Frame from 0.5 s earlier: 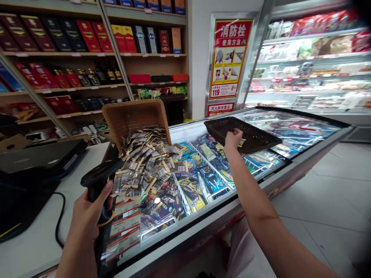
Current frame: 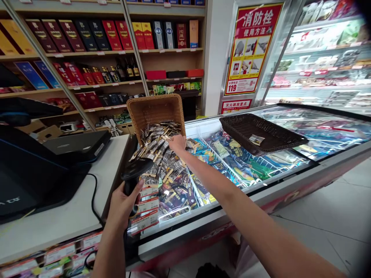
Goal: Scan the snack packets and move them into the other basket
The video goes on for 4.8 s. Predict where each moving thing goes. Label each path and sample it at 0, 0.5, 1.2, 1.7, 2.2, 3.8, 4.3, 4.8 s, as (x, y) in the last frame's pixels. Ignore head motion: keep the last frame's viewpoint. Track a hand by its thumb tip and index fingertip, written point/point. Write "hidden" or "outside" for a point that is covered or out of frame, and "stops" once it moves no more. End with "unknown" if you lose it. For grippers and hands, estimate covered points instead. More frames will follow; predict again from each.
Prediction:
black handheld barcode scanner: (134, 175) (184, 141) (191, 149) (184, 144) (157, 155) (173, 158) (160, 168) (191, 193)
small clear snack packet: (169, 141) (184, 139) (204, 136) (233, 122) (248, 133) stops
small clear snack packet: hidden hidden hidden hidden (197, 156) (255, 136) (266, 141) (266, 141)
small clear snack packet: hidden hidden hidden hidden hidden hidden (184, 157) (209, 152)
left hand: (145, 180)/(138, 188) (192, 151)/(183, 153) (198, 157)/(190, 159) (191, 154)/(182, 156) (167, 161)/(159, 165) (181, 166)/(174, 170) (170, 177)/(163, 179) (198, 209)/(189, 208)

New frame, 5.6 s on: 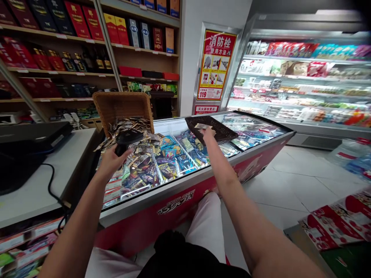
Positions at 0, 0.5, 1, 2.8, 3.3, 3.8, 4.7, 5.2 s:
black handheld barcode scanner: (127, 141) (111, 151) (136, 153) hidden (123, 152) (134, 153) (131, 155) (98, 153)
small clear snack packet: hidden (134, 159) (160, 143) hidden hidden hidden hidden hidden
small clear snack packet: hidden hidden hidden (121, 159) (151, 145) (154, 147) (163, 139) hidden
left hand: (134, 151)/(125, 153) (121, 155)/(115, 159) (140, 161)/(135, 162) unknown

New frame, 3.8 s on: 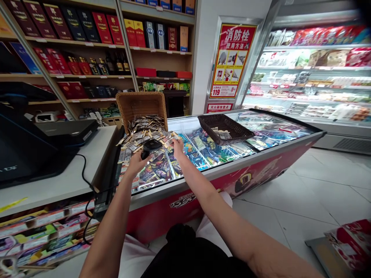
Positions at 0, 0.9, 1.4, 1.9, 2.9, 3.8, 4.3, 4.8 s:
black handheld barcode scanner: (150, 148) (148, 149) (120, 146) (129, 150) (150, 147) (148, 148) (145, 145) (153, 147)
small clear snack packet: (168, 143) (177, 135) hidden hidden hidden hidden hidden hidden
small clear snack packet: hidden hidden hidden (156, 153) (171, 137) (174, 135) hidden hidden
left hand: (153, 156)/(148, 156) (151, 155)/(146, 157) (127, 149)/(122, 154) (135, 156)/(130, 160) (154, 155)/(149, 155) (153, 156)/(146, 157) (150, 151)/(145, 153) (155, 154)/(150, 156)
right hand: (172, 137)/(177, 142) (184, 134)/(186, 137) unknown

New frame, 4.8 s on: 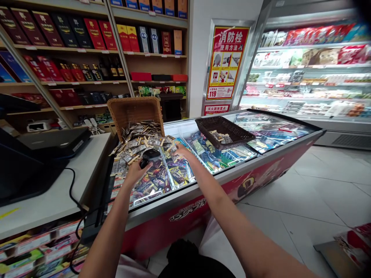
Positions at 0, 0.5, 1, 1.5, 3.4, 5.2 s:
black handheld barcode scanner: (149, 157) (156, 155) (155, 155) (154, 155) (130, 146) hidden
small clear snack packet: (172, 149) (176, 142) (174, 142) (174, 142) hidden hidden
left hand: (152, 164)/(147, 166) (158, 163)/(154, 164) (159, 162)/(153, 164) (159, 163)/(153, 163) (138, 150)/(134, 153) unknown
right hand: (170, 150)/(174, 144) (181, 142)/(185, 141) (178, 143)/(181, 139) (178, 144)/(180, 139) (159, 148)/(161, 143) (164, 139)/(167, 141)

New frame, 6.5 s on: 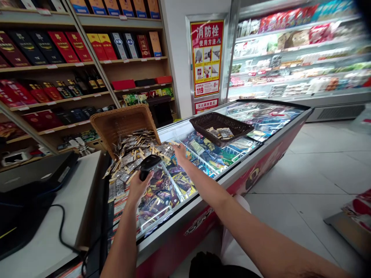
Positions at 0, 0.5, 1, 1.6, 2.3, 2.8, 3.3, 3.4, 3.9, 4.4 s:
black handheld barcode scanner: (148, 165) (122, 166) (109, 172) (127, 167) (146, 166) (134, 163) (102, 176) (98, 176) (111, 172) (143, 166)
small clear snack packet: hidden hidden hidden (164, 151) (171, 145) (185, 134) hidden hidden hidden hidden
small clear snack packet: hidden hidden hidden hidden hidden hidden hidden (155, 156) (154, 152) (170, 147)
left hand: (153, 172)/(148, 176) (133, 167)/(129, 171) (119, 170)/(119, 176) (135, 168)/(133, 175) (153, 172)/(147, 178) (141, 167)/(137, 173) (110, 172)/(111, 178) (107, 174)/(109, 180) (119, 171)/(120, 177) (149, 171)/(145, 178)

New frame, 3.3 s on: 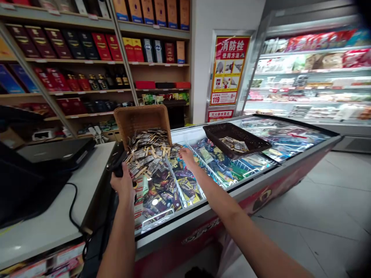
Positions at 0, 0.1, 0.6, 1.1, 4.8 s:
black handheld barcode scanner: (118, 164) (115, 163) (126, 162) (156, 162) hidden
small clear snack packet: hidden (167, 154) (166, 151) (183, 148) (225, 137)
left hand: (125, 162)/(125, 168) (123, 163)/(123, 169) (133, 162)/(133, 168) (160, 168)/(155, 174) unknown
right hand: (179, 151)/(179, 150) (167, 156)/(169, 157) (169, 152)/(175, 155) (187, 147)/(191, 151) (218, 137)/(219, 138)

